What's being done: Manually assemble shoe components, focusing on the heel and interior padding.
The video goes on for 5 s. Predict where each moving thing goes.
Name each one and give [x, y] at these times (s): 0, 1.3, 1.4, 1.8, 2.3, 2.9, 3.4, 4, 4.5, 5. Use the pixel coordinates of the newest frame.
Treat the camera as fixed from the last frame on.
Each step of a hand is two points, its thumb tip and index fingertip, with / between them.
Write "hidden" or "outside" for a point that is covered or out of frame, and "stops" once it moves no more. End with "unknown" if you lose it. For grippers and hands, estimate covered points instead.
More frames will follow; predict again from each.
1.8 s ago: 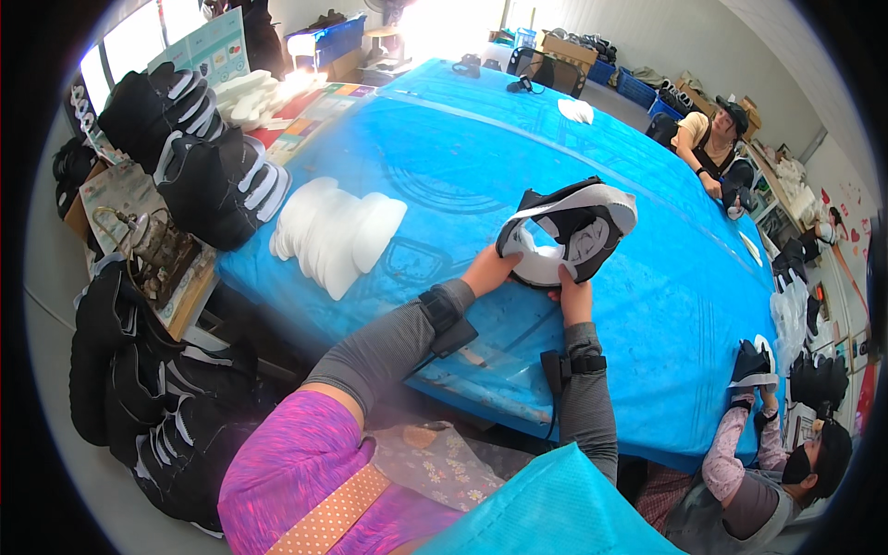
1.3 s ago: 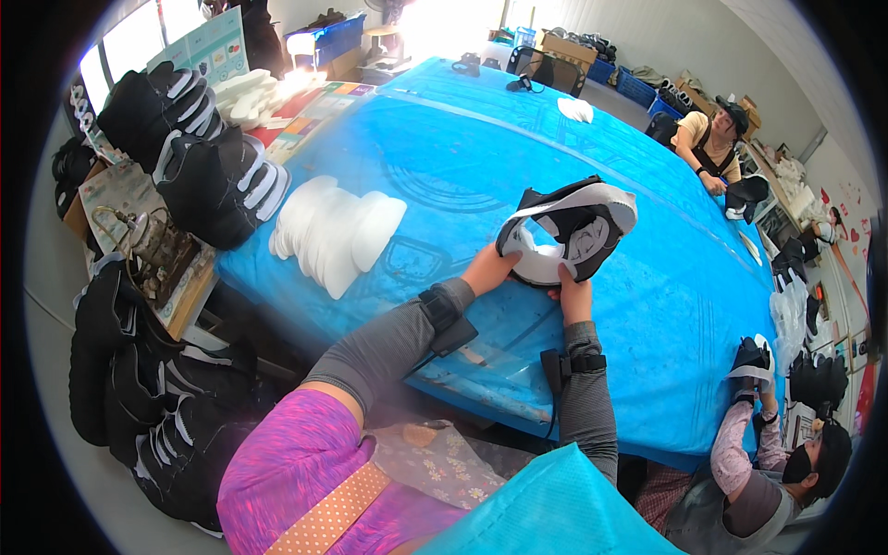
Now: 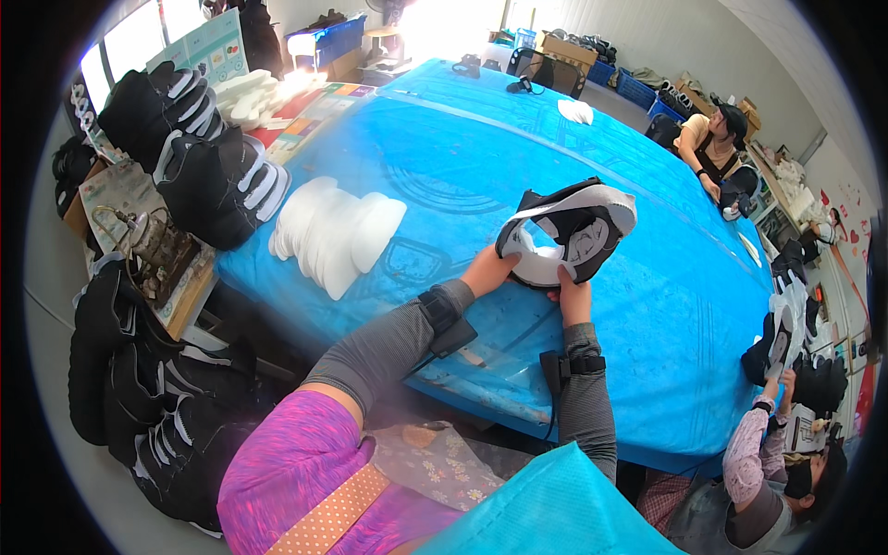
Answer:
black shoe upper with grey lining and white heel padding: [568, 232] [568, 232] [566, 232] [566, 232] [566, 234] [551, 215] [505, 178] [522, 193] [530, 194] [544, 204]
black shoe upper with grey trim: hidden hidden hidden hidden [572, 149] [572, 149] [628, 181] [685, 184] [694, 196] [694, 196]
left hand: [517, 255]/[519, 252] [520, 257]/[520, 252] [518, 256]/[519, 251] [519, 257]/[519, 252] [520, 256]/[519, 252] [511, 244]/[513, 240] [495, 232]/[500, 231] [495, 233]/[500, 234] [503, 234]/[509, 234] [511, 243]/[515, 247]
right hand: [562, 267]/[556, 272] [563, 268]/[557, 271] [563, 268]/[556, 271] [562, 267]/[557, 270] [562, 268]/[558, 269] [570, 263]/[560, 259] [567, 189]/[568, 192] [623, 190]/[635, 197] [609, 240]/[612, 238] [577, 262]/[564, 259]

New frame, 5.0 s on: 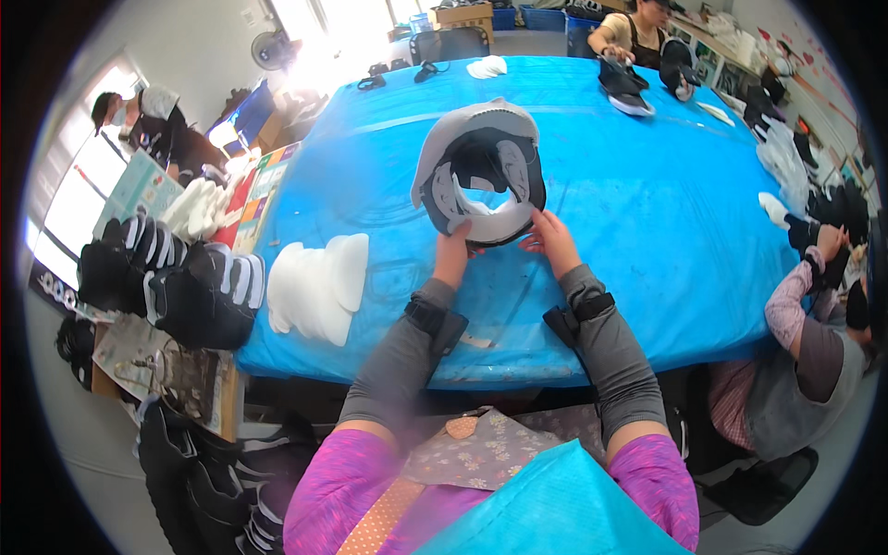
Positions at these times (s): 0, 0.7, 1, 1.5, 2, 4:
black shoe upper with grey lining and white heel padding: [481, 173] [514, 191] [515, 193] [508, 214] [501, 210] [505, 195]
left hand: [469, 223]/[477, 225] [490, 233]/[491, 231] [490, 236]/[490, 234] [493, 241]/[491, 237] [492, 238]/[492, 233] [487, 236]/[491, 234]
right hand: [537, 211]/[526, 214] [531, 222]/[528, 226] [531, 225]/[529, 227] [524, 226]/[522, 226] [519, 227]/[516, 227] [520, 230]/[512, 232]

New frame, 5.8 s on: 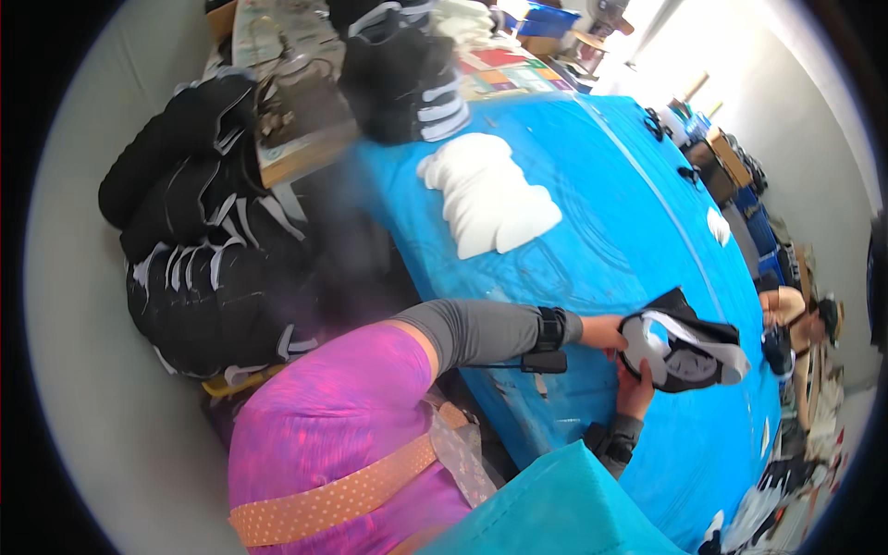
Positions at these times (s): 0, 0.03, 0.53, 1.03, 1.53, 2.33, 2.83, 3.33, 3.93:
black shoe upper with grey lining and white heel padding: [680, 347] [680, 346] [680, 345] [681, 344] [680, 343] [682, 343] [682, 342] [681, 342] [664, 329]
left hand: [623, 347]/[633, 343] [623, 347]/[633, 343] [623, 344]/[636, 341] [624, 347]/[636, 343] [624, 347]/[632, 345] [623, 351]/[634, 345] [624, 351]/[634, 344] [623, 352]/[633, 346] [611, 338]/[617, 335]

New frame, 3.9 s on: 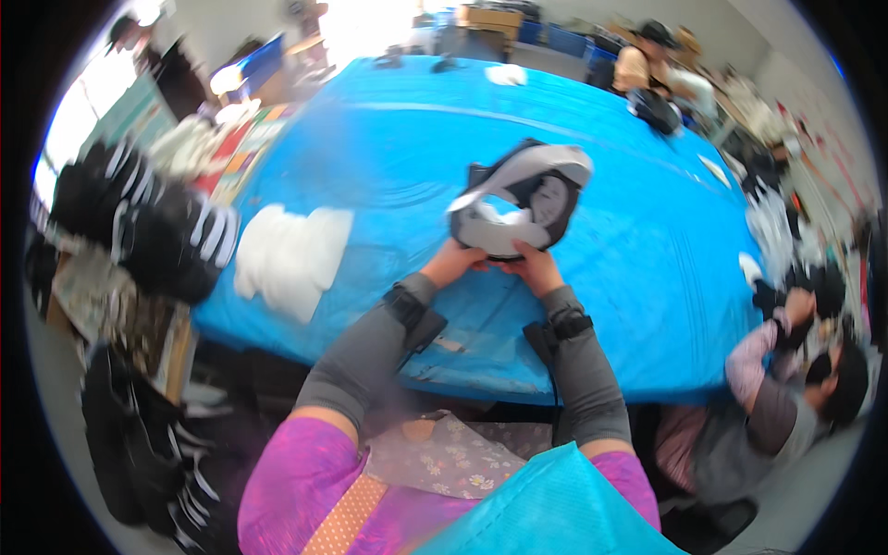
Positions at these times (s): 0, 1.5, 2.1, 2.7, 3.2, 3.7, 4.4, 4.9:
black shoe upper with grey lining and white heel padding: [520, 200] [510, 197] [509, 196] [509, 195] [510, 197] [526, 201] [534, 201] [503, 192]

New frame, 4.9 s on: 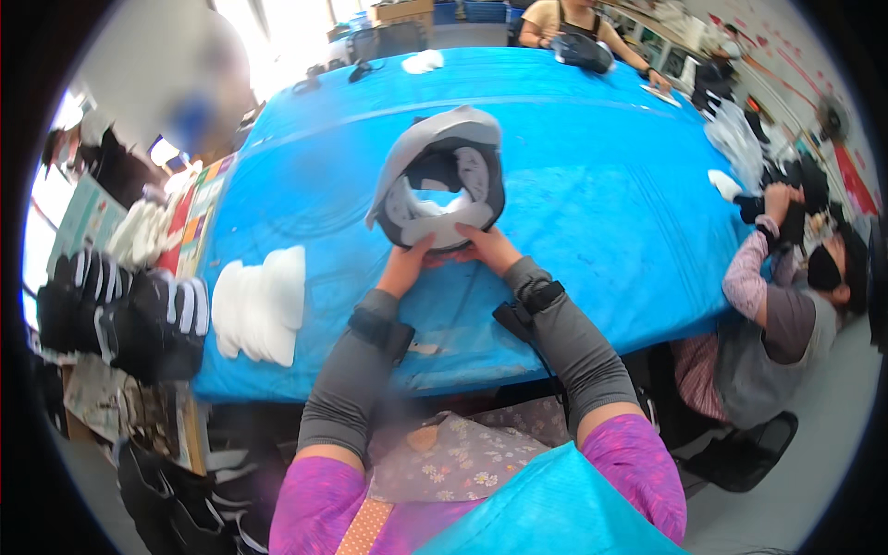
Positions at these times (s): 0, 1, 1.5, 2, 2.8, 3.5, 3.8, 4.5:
black shoe upper with grey lining and white heel padding: [438, 180] [442, 179] [446, 177] [472, 182] [461, 175] [458, 174] [436, 164] [385, 167]
left hand: [433, 235]/[441, 235] [436, 237]/[440, 238] [443, 237]/[446, 234] [450, 238]/[448, 227] [448, 235]/[452, 237] [447, 235]/[446, 227] [438, 231]/[437, 223] [404, 214]/[423, 221]

